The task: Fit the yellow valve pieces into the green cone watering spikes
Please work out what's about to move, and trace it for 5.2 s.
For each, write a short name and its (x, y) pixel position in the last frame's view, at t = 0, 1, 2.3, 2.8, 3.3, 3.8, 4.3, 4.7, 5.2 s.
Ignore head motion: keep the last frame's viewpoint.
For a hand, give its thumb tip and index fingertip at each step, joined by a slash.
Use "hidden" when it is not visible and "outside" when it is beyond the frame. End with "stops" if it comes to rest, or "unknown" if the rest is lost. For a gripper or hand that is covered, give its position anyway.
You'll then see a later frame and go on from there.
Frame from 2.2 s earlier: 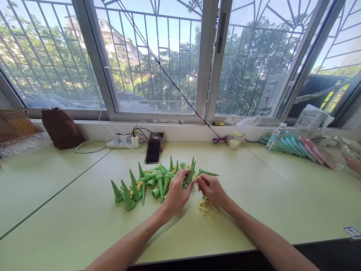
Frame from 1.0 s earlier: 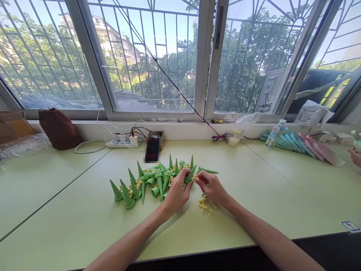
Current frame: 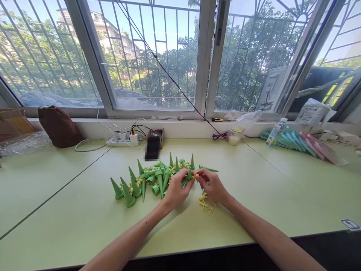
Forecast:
left hand: (194, 178)/(195, 178) (194, 179)/(197, 180) (180, 172)/(187, 163) (177, 171)/(181, 160) (178, 170)/(181, 164) (190, 177)/(194, 174) (192, 186)/(196, 185) (192, 186)/(194, 191) (193, 184)/(196, 186)
right hand: (196, 176)/(196, 179) (196, 177)/(199, 183) (200, 172)/(199, 177) (199, 172)/(199, 178) (198, 173)/(200, 181) (200, 170)/(200, 177) (202, 169)/(202, 175) (202, 169)/(202, 176) (201, 169)/(200, 173)

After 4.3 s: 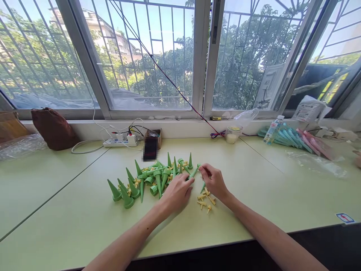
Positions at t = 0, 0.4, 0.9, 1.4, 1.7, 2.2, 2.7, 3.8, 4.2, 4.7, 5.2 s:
small yellow valve piece: hidden hidden hidden hidden hidden (203, 178) (203, 177) (200, 171) (195, 174) (194, 176) (194, 177)
left hand: (191, 186)/(195, 185) (190, 186)/(192, 190) (192, 184)/(195, 185) (194, 183)/(197, 176) (193, 183)/(197, 173) (191, 179)/(192, 171) (192, 179)/(192, 171) (192, 179)/(192, 171) (191, 178)/(191, 170) (191, 179)/(191, 170) (192, 180)/(193, 172)
right hand: (200, 168)/(200, 174) (200, 168)/(200, 175) (199, 169)/(199, 173) (199, 169)/(195, 170) (200, 170)/(196, 168) (204, 171)/(203, 171) (204, 174)/(204, 176) (201, 172)/(201, 175) (195, 175)/(196, 177) stops

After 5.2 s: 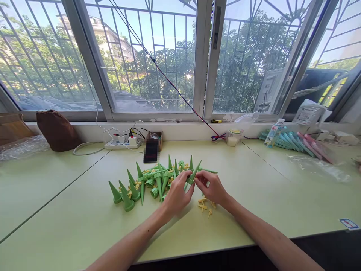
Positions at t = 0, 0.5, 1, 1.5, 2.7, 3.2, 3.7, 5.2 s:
green cone watering spike: (193, 174) (194, 173) (194, 173) (193, 173) (191, 171) (190, 168) (188, 164) (191, 166)
small yellow valve piece: (195, 180) (195, 179) (195, 178) (196, 178) (196, 176) (195, 174) (192, 171) hidden
right hand: (196, 180)/(196, 181) (196, 180)/(197, 180) (196, 178)/(197, 179) (196, 178)/(196, 180) (199, 174)/(199, 178) (199, 174)/(199, 176) (197, 184)/(195, 187) (200, 174)/(201, 176)

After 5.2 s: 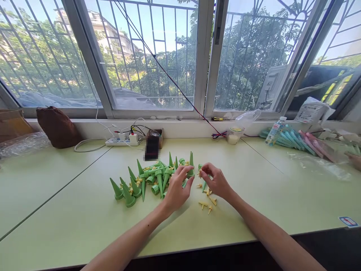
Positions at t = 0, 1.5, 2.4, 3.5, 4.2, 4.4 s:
green cone watering spike: hidden (192, 180) (187, 183) (194, 172) (196, 175) (197, 175)
left hand: (193, 177)/(195, 170) (194, 181)/(198, 179) (193, 178)/(197, 177) (194, 180)/(194, 170) (194, 179)/(198, 172) (194, 180)/(200, 172)
right hand: (201, 171)/(202, 173) (198, 172)/(200, 176) (198, 173)/(198, 176) (198, 173)/(203, 181) stops

